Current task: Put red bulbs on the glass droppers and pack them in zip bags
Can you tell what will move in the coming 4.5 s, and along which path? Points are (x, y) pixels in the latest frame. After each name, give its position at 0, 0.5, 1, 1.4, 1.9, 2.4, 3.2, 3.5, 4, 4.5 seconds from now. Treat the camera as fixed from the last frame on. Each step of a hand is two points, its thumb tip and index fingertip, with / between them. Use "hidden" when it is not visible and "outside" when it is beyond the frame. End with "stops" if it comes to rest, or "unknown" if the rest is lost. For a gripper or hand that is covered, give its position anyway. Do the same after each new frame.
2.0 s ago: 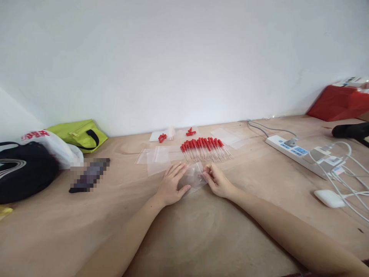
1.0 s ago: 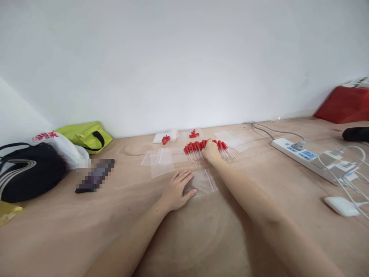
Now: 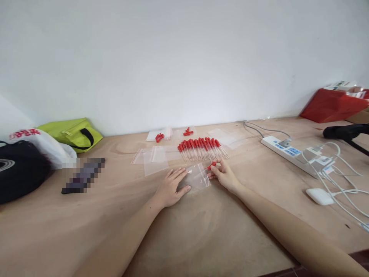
glass dropper with red bulb: (206, 171) (193, 179) stops
glass dropper with red bulb: hidden hidden hidden hidden hidden (224, 160) (222, 160) (216, 164) (196, 183) (195, 183)
left hand: (190, 187)/(189, 172) (191, 188)/(193, 174) (182, 189)/(185, 178) (182, 188)/(185, 180) (182, 190)/(183, 185) (182, 189)/(184, 183) unknown
right hand: (210, 166)/(214, 165) (200, 179)/(200, 177) (203, 180)/(201, 177) (212, 159)/(210, 159) (210, 148)/(211, 143) (221, 159)/(233, 146) (221, 159)/(229, 151) (217, 161)/(223, 158) (205, 178)/(209, 177) (212, 164)/(210, 163)

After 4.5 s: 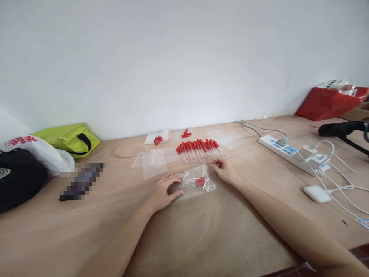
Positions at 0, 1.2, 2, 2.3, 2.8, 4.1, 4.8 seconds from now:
glass dropper with red bulb: hidden (207, 146) (222, 163) (217, 165) (197, 179) (193, 178) (193, 178)
right hand: (211, 165)/(209, 165) (209, 148)/(209, 138) (221, 159)/(230, 156) (218, 161)/(224, 160) (205, 175)/(204, 176) (217, 152)/(223, 143) (216, 157)/(220, 153)

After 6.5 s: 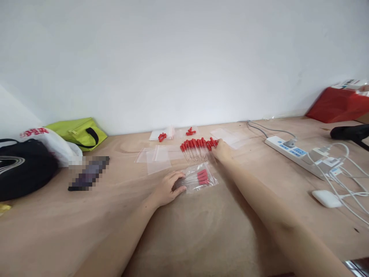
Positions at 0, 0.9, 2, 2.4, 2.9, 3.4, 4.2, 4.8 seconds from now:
clear zip bag: (198, 178) (197, 179) (197, 178) (196, 177) (197, 176) (196, 177) (188, 186) (174, 183)
clear zip bag: (159, 161) (159, 161) (159, 161) (159, 161) (159, 161) (159, 161) (159, 161) (149, 157)
glass dropper with red bulb: hidden (222, 158) (207, 166) (200, 169) (194, 172) (194, 172) hidden hidden
left hand: (185, 187)/(186, 179) (185, 187)/(186, 180) (185, 186)/(187, 176) (186, 187)/(187, 176) (185, 186)/(187, 176) (185, 186)/(187, 176) (185, 176)/(184, 170) (148, 163)/(144, 164)
right hand: (214, 147)/(216, 144) (221, 156)/(231, 148) (210, 161)/(214, 160) (204, 167)/(205, 165) (205, 165)/(206, 167) (205, 169)/(207, 166) (201, 180)/(206, 184) (187, 173)/(191, 173)

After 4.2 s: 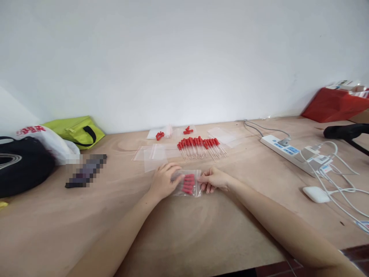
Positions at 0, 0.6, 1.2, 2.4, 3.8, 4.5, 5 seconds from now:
clear zip bag: (183, 183) (170, 180) hidden (154, 164) stops
clear zip bag: (155, 159) (146, 155) (163, 155) (186, 178) (196, 176) stops
glass dropper with red bulb: hidden hidden hidden hidden hidden (214, 146) (216, 159)
left hand: (181, 174)/(180, 168) (145, 161)/(141, 162) (160, 165)/(157, 159) (196, 189)/(194, 173) (185, 184)/(189, 175) unknown
right hand: (197, 177)/(202, 182) (183, 171)/(187, 171) (175, 164)/(175, 166) (200, 177)/(200, 178) (211, 155)/(210, 154) (213, 149)/(215, 142) (213, 157)/(221, 148)

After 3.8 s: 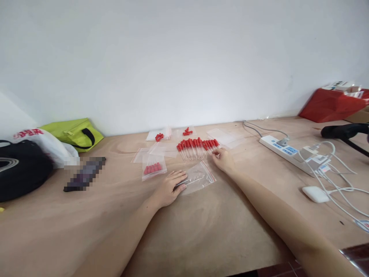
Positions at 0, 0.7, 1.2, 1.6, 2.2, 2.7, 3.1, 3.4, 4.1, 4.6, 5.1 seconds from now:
glass dropper with red bulb: hidden (214, 147) (217, 160) (205, 168) (196, 180) stops
glass dropper with red bulb: hidden hidden hidden hidden hidden hidden (221, 160) (209, 167) (195, 177) stops
right hand: (211, 156)/(210, 155) (212, 150)/(215, 143) (213, 158)/(221, 149) (209, 165)/(211, 164) (210, 159)/(209, 159) (209, 154)/(210, 143) (219, 159)/(230, 150) (211, 162)/(213, 161) (213, 160)/(211, 160) (212, 148)/(213, 146) (219, 159)/(232, 148)

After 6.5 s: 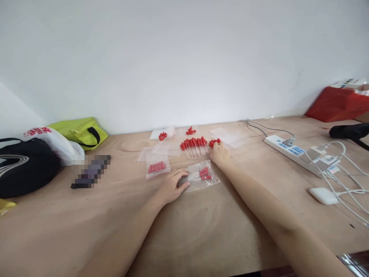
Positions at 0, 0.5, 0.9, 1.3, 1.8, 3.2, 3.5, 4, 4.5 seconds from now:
glass dropper with red bulb: hidden (219, 148) (226, 158) (219, 161) (202, 170) (198, 171) stops
right hand: (215, 151)/(214, 148) (216, 152)/(217, 141) (225, 156)/(233, 152) (218, 158)/(226, 154) (209, 167)/(209, 165) (222, 163)/(235, 149) (221, 161)/(231, 149) (220, 160)/(227, 154) (225, 158)/(230, 156)

